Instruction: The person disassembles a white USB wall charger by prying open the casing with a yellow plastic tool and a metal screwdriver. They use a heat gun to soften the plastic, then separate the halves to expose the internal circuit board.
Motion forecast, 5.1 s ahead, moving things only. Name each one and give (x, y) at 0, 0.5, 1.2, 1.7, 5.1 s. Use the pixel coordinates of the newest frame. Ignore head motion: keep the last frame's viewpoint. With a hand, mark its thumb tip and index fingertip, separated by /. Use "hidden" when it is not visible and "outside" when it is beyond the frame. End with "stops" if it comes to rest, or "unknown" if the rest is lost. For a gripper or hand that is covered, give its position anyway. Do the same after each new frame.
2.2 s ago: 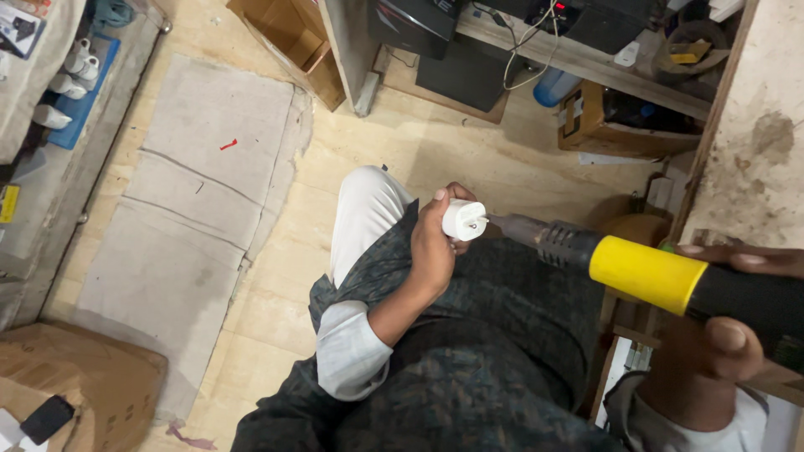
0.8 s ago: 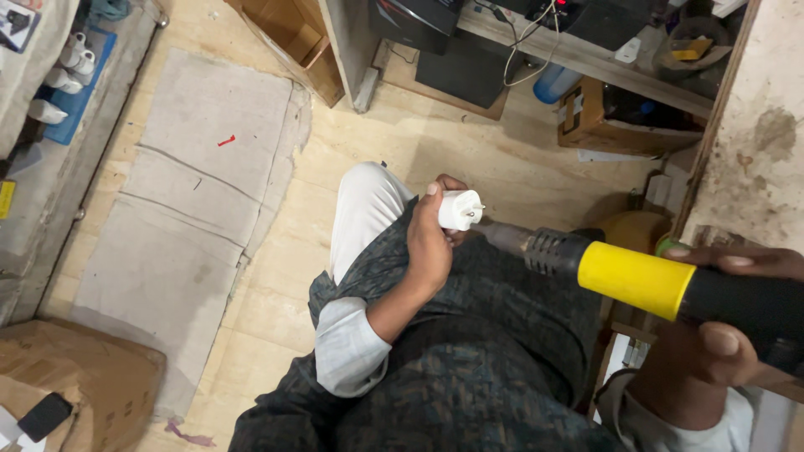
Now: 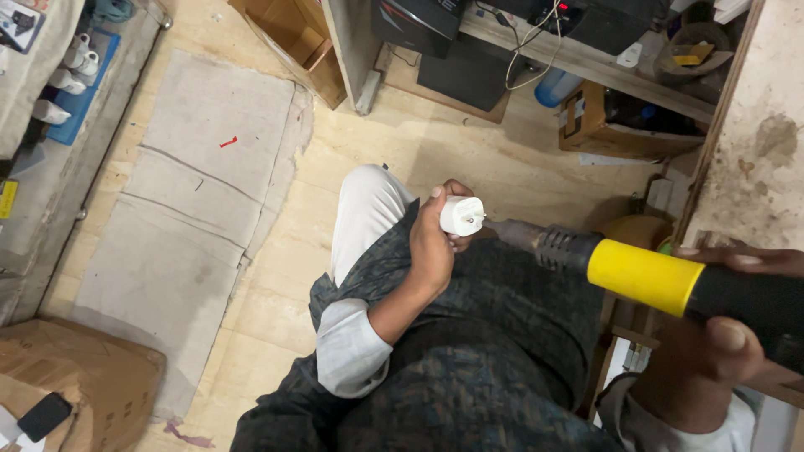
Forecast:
white USB wall charger: (461, 216) (468, 222) (469, 221) (465, 217) (457, 246)
left hand: (437, 187)/(468, 207) (446, 191)/(476, 213) (447, 192)/(476, 212) (440, 189)/(471, 208) (440, 217)/(473, 236)
right hand: (732, 310)/(731, 277) (736, 308)/(734, 266) (722, 306)/(727, 253) (724, 302)/(738, 259) (695, 220)/(705, 210)

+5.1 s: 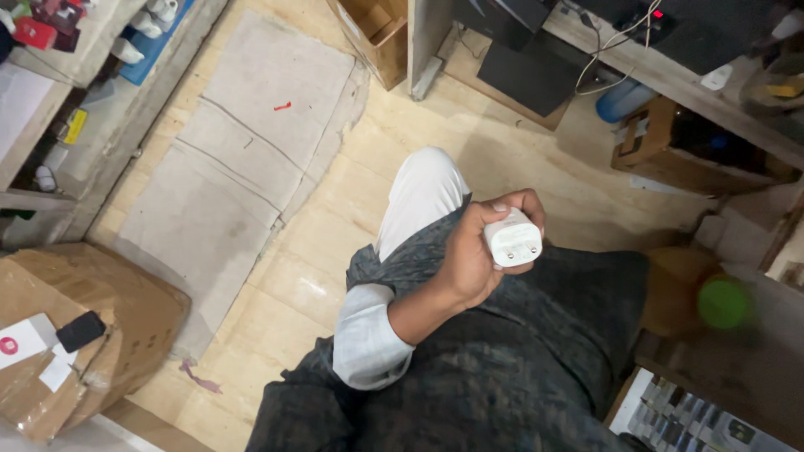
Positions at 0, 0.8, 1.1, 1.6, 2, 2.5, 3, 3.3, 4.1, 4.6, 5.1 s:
white USB wall charger: (513, 239) (540, 282) (542, 284) (538, 286) (529, 282) (520, 283) (527, 279) (529, 279) (520, 279) (520, 282) (527, 275)
yellow-handled prying blade: hidden (647, 299) (651, 299) (648, 315) (628, 310) (626, 282) (616, 321) (624, 313) (614, 298) (625, 268) (648, 308)
left hand: (501, 207)/(530, 231) (533, 240)/(564, 260) (536, 243)/(564, 264) (532, 244)/(560, 262) (524, 243)/(547, 264) (519, 245)/(542, 265) (527, 237)/(546, 257) (526, 239)/(550, 252) (513, 241)/(532, 253) (519, 247)/(526, 265) (529, 233)/(557, 249)
right hand: (771, 255)/(785, 247) (591, 275)/(607, 271) (596, 275)/(612, 274) (578, 286)/(600, 284) (570, 283)/(588, 283) (569, 277)/(600, 286) (564, 284)/(586, 292) (568, 279)/(599, 289) (558, 280)/(585, 284) (566, 272)/(591, 275) (589, 282)/(606, 275)

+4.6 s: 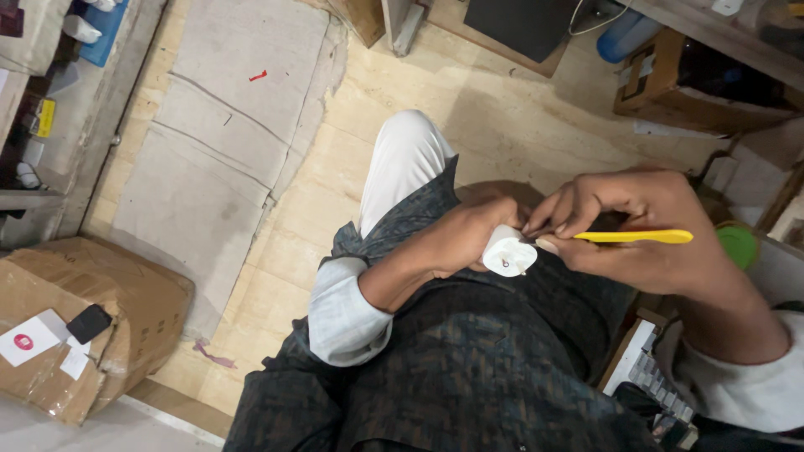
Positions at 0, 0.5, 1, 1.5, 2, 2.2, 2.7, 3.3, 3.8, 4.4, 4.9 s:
white USB wall charger: (509, 251) (513, 246) (519, 253) (520, 254) (516, 253) (513, 249) (518, 244) (512, 248) (518, 247) (530, 205) (532, 209)
yellow-handled prying blade: (611, 237) (631, 283) (623, 283) (616, 294) (627, 251) (621, 232) (609, 283) (618, 270) (624, 220) (616, 286) (587, 289)
left hand: (506, 215)/(515, 232) (514, 201)/(545, 216) (516, 208)/(546, 218) (517, 208)/(546, 221) (517, 213)/(538, 232) (516, 208)/(532, 233) (509, 200)/(541, 207) (503, 206)/(525, 217) (515, 205)/(530, 233) (506, 176)/(545, 195) (504, 179)/(545, 196)
right hand: (548, 244)/(575, 246) (569, 258)/(587, 250) (552, 256)/(567, 243) (558, 256)/(569, 255) (562, 252)/(579, 247) (567, 248)/(572, 241) (551, 244)/(563, 242) (550, 259)/(579, 250) (564, 237)/(574, 230) (554, 248)/(584, 250) (544, 249)/(568, 255)

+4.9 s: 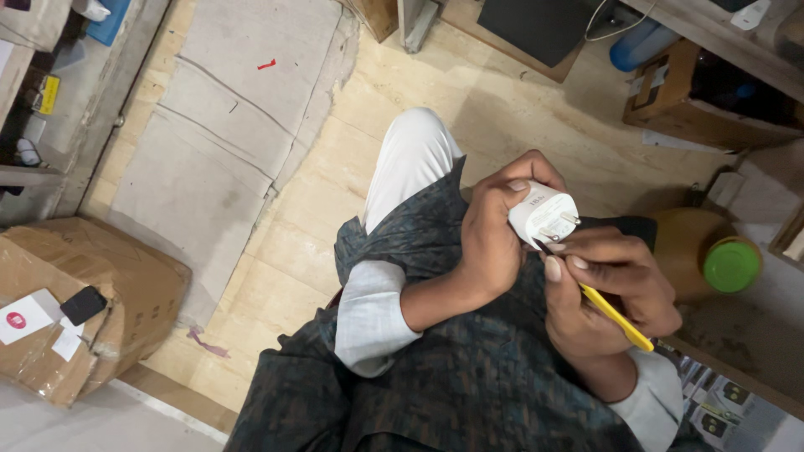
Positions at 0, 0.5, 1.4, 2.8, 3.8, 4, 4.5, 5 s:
white USB wall charger: (543, 215) (538, 209) (520, 186) (509, 189) (520, 200) (518, 198) (522, 193) (535, 195)
yellow-handled prying blade: (595, 299) (579, 298) (566, 285) (566, 286) (559, 302) (557, 298) (557, 291) (641, 279)
left hand: (516, 183)/(556, 202) (513, 180)/(550, 196) (489, 169)/(520, 172) (473, 165)/(511, 167) (482, 179)/(518, 174) (479, 182)/(514, 170) (484, 182)/(515, 169) (494, 176)/(524, 167)
right hand: (554, 256)/(578, 263) (537, 249)/(559, 261) (523, 236)/(542, 237) (525, 238)/(545, 237) (533, 248)/(550, 255) (532, 245)/(549, 252) (535, 238)/(554, 246) (584, 229)/(613, 238)

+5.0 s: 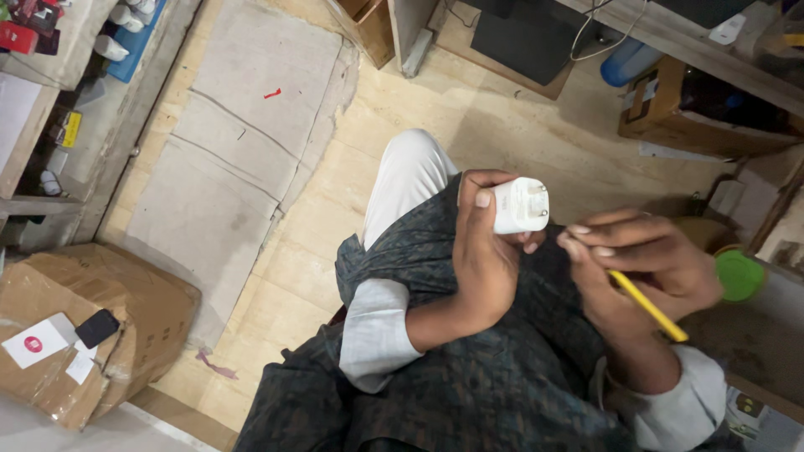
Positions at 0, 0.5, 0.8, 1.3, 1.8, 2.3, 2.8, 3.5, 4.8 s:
white USB wall charger: (520, 206) (565, 217) (579, 231) (576, 248) (570, 253) (571, 251) (563, 251) (566, 266) (539, 214)
yellow-handled prying blade: (626, 284) (653, 268) (678, 273) (693, 270) (685, 268) (690, 280) (694, 293) (696, 316) (704, 302)
left hand: (480, 189)/(509, 179) (551, 212)/(543, 199) (552, 211)/(592, 196) (559, 247)/(577, 215) (546, 236)/(573, 228) (531, 217)/(584, 240) (525, 213)/(593, 257) (536, 215)/(597, 251) (531, 203)/(555, 188)
right hand: (569, 237)/(596, 245) (616, 210)/(647, 228) (633, 210)/(658, 231) (636, 227)/(662, 238) (626, 225)/(646, 240) (629, 236)/(654, 248) (636, 248)/(662, 264) (631, 272)/(666, 285) (649, 247)/(685, 262)

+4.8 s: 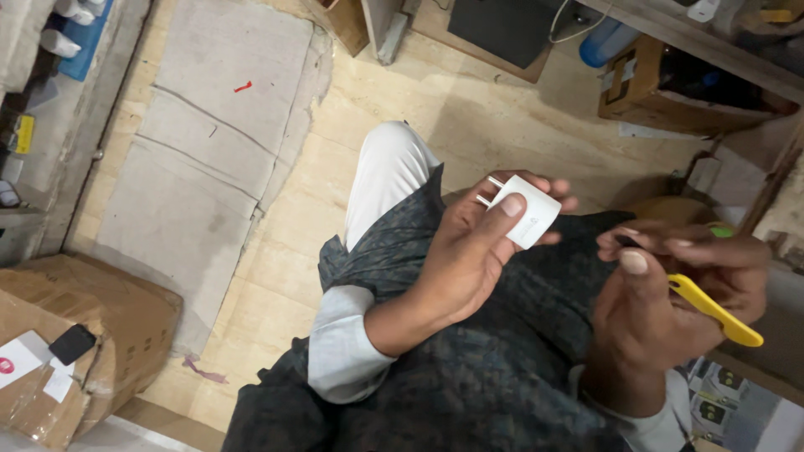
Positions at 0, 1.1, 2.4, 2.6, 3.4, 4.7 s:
white USB wall charger: (525, 211) (522, 268) (523, 236) (528, 238) (524, 255) (520, 274)
yellow-handled prying blade: (693, 295) (687, 327) (606, 352) (636, 304) (583, 338) (633, 305)
left hand: (516, 201)/(540, 182) (546, 297)/(550, 261) (555, 268)/(545, 228) (560, 272)/(547, 233) (543, 251)/(542, 221) (554, 281)/(533, 240)
right hand: (637, 241)/(674, 254) (600, 317)/(630, 299) (547, 297)/(562, 289) (551, 265)/(585, 262) (538, 263)/(537, 258) (556, 275)/(594, 270)

